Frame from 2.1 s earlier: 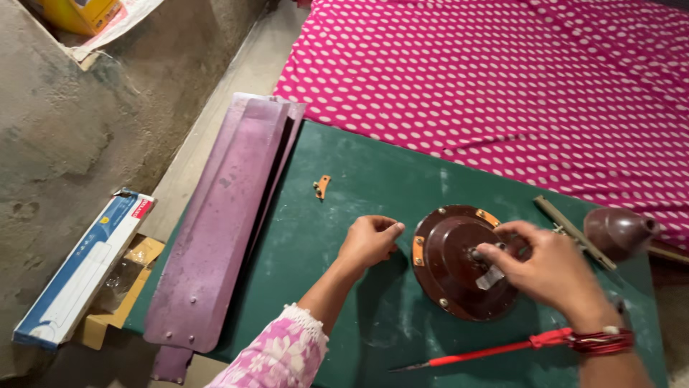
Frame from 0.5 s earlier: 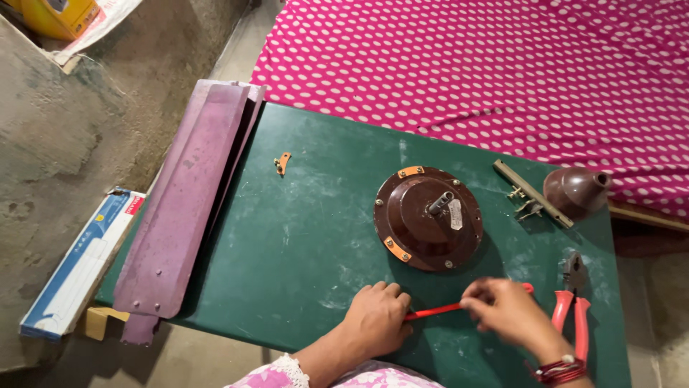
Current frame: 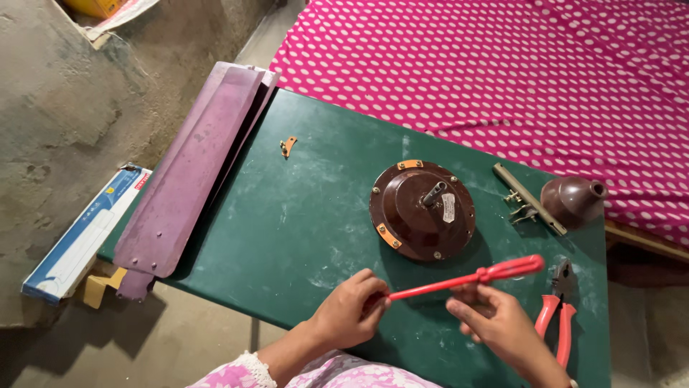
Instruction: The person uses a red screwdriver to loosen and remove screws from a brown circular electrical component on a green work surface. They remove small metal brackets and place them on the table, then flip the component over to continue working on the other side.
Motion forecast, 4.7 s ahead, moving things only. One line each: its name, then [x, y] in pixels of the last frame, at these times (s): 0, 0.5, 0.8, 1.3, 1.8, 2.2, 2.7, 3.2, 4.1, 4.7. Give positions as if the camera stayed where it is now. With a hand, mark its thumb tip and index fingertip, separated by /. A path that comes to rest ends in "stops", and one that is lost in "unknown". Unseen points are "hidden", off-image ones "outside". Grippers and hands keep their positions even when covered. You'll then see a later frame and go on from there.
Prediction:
red screwdriver: [458, 281] [509, 188] [493, 171] [480, 164] [473, 164] [468, 174] [458, 168] [495, 180] [501, 190] [508, 193]
brown circular fan motor: [422, 210] [422, 210] [422, 210] [422, 210] [422, 210] [422, 210] [409, 195] [413, 210] stops
left hand: [363, 259]/[361, 236] [396, 183]/[395, 160] [369, 158]/[386, 127] [374, 149]/[393, 122] [388, 158]/[390, 132] [392, 179]/[398, 153] [388, 164]/[390, 133] [366, 183]/[345, 167] [364, 177]/[349, 167] [383, 187]/[356, 167]
right hand: [465, 268]/[483, 244] [467, 171]/[498, 158] [521, 140]/[534, 100] [473, 131]/[491, 112] [491, 135]/[505, 98] [470, 154]/[485, 120] [483, 148]/[483, 108] [536, 138]/[501, 94] [493, 167]/[510, 143] [471, 170]/[496, 141]

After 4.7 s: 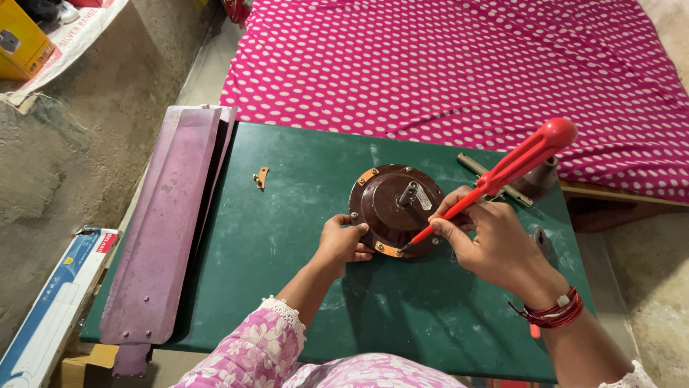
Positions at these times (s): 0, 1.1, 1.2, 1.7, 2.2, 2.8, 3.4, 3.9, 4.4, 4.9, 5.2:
red screwdriver: [488, 184] [491, 189] [489, 189] [484, 197] [480, 199] [474, 205] [476, 211] [469, 209] [444, 225] [453, 215] [465, 215]
left hand: [363, 198]/[335, 185] [355, 195]/[335, 185] [360, 197]/[339, 185] [346, 195]/[326, 187] [335, 191]/[321, 183] [304, 210]/[306, 202] [364, 183]/[362, 157] [360, 174]/[365, 152] [365, 187]/[347, 171] [345, 181]/[330, 172] [360, 183]/[344, 174]
right hand: [449, 169]/[470, 142] [469, 168]/[471, 141] [468, 169]/[477, 141] [470, 159]/[469, 129] [418, 193]/[449, 167] [411, 199]/[450, 174] [500, 106]/[497, 72] [538, 58]/[518, 20] [514, 74]/[498, 26] [523, 70]/[508, 31] [549, 61]/[529, 27]

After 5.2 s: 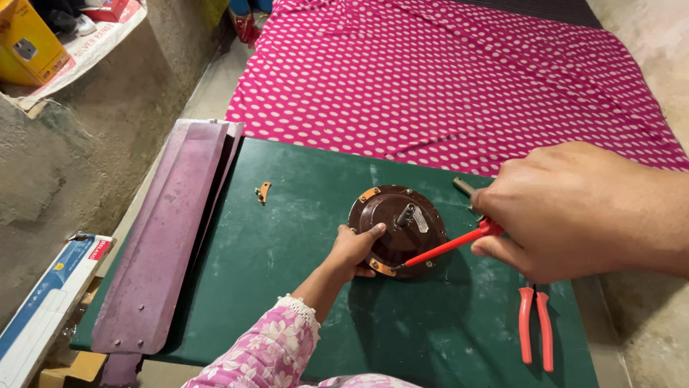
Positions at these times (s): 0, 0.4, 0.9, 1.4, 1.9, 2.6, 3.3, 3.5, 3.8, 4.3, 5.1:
red screwdriver: [476, 234] [460, 238] [468, 235] [460, 233] [471, 230] [471, 232] [474, 232] [473, 232] [462, 227] [452, 238] [453, 237]
left hand: [365, 196]/[352, 187] [364, 192]/[352, 177] [361, 192]/[350, 180] [365, 195]/[349, 184] [354, 193]/[347, 183] [362, 194]/[350, 184] [368, 195]/[359, 184] [365, 193]/[356, 183] [363, 194]/[347, 186] [361, 194]/[351, 181] [379, 197]/[357, 184]
right hand: [559, 97]/[545, 68] [542, 104]/[539, 72] [560, 95]/[550, 68] [553, 90]/[535, 62] [543, 105]/[547, 71] [547, 101]/[548, 72] [562, 92]/[553, 66] [561, 94]/[554, 69] [542, 91]/[529, 61] [534, 112]/[527, 76] [514, 112]/[506, 80]

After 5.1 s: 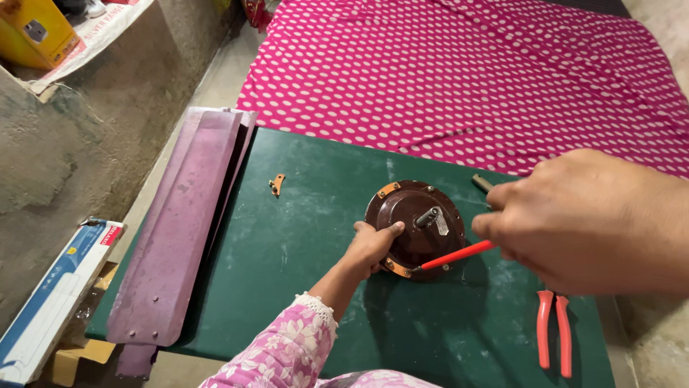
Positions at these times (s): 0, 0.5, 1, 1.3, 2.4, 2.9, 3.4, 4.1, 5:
red screwdriver: [476, 249] [475, 228] [484, 231] [485, 231] [463, 249] [462, 243] [499, 240] [484, 224] [485, 215]
left hand: [388, 200]/[366, 186] [378, 196]/[359, 188] [381, 194]/[365, 181] [376, 193]/[359, 181] [373, 196]/[358, 184] [374, 194]/[358, 185] [367, 199]/[350, 182] [388, 201]/[397, 180] [405, 202]/[403, 183]
right hand: [542, 119]/[544, 88] [570, 87]/[547, 68] [548, 110]/[551, 83] [560, 103]/[552, 77] [529, 148]/[528, 110] [534, 112]/[530, 80] [578, 91]/[573, 61] [596, 99]/[628, 62] [565, 124]/[637, 92]

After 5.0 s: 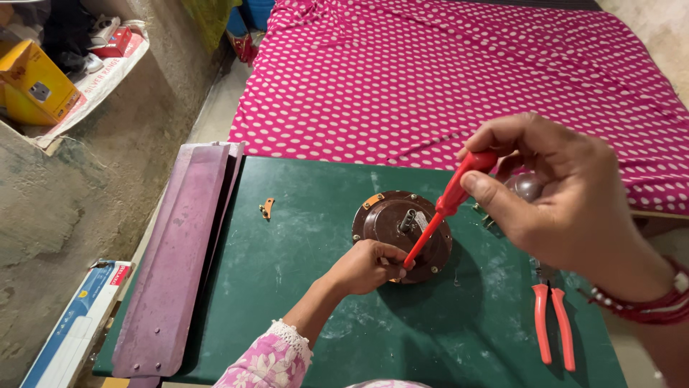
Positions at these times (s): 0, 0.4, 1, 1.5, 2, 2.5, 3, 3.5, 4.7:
red screwdriver: [447, 207] [441, 206] [439, 203] [439, 196] [447, 197] [444, 196] [451, 193] [448, 187] [447, 182]
left hand: [382, 203]/[372, 185] [364, 198]/[360, 174] [374, 191]/[367, 168] [377, 191]/[366, 166] [377, 189]/[368, 164] [383, 185]/[377, 160] [390, 189]/[384, 168] [373, 181]/[370, 158] [387, 186]/[382, 164]
right hand: [502, 112]/[539, 76] [478, 130]/[501, 93] [491, 122]/[485, 88] [494, 115]/[490, 90] [480, 119]/[478, 100] [458, 135]/[470, 120] [459, 147]/[470, 132] [479, 136]/[474, 117] [462, 152]/[476, 134]

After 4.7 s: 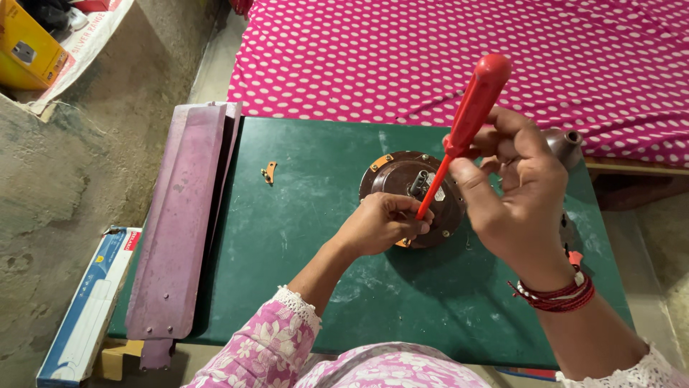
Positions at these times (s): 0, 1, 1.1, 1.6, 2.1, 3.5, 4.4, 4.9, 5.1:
red screwdriver: [454, 148] [468, 144] [465, 144] [381, 159] [397, 157] [494, 148] [479, 148] [489, 151] [494, 152]
left hand: [389, 155]/[382, 129] [379, 152]/[380, 126] [373, 153]/[382, 124] [391, 159]/[400, 134] [390, 170]/[383, 146] [271, 163]/[254, 151] [307, 131]/[281, 120] [294, 145]/[272, 132] [288, 148]/[269, 132]
right hand: [472, 114]/[487, 91] [509, 89]/[495, 61] [499, 92]/[496, 65] [470, 108]/[464, 79] [433, 163]/[444, 140] [437, 178]/[439, 147] [441, 173]/[426, 146] [451, 178]/[436, 152] [453, 176]/[439, 151]

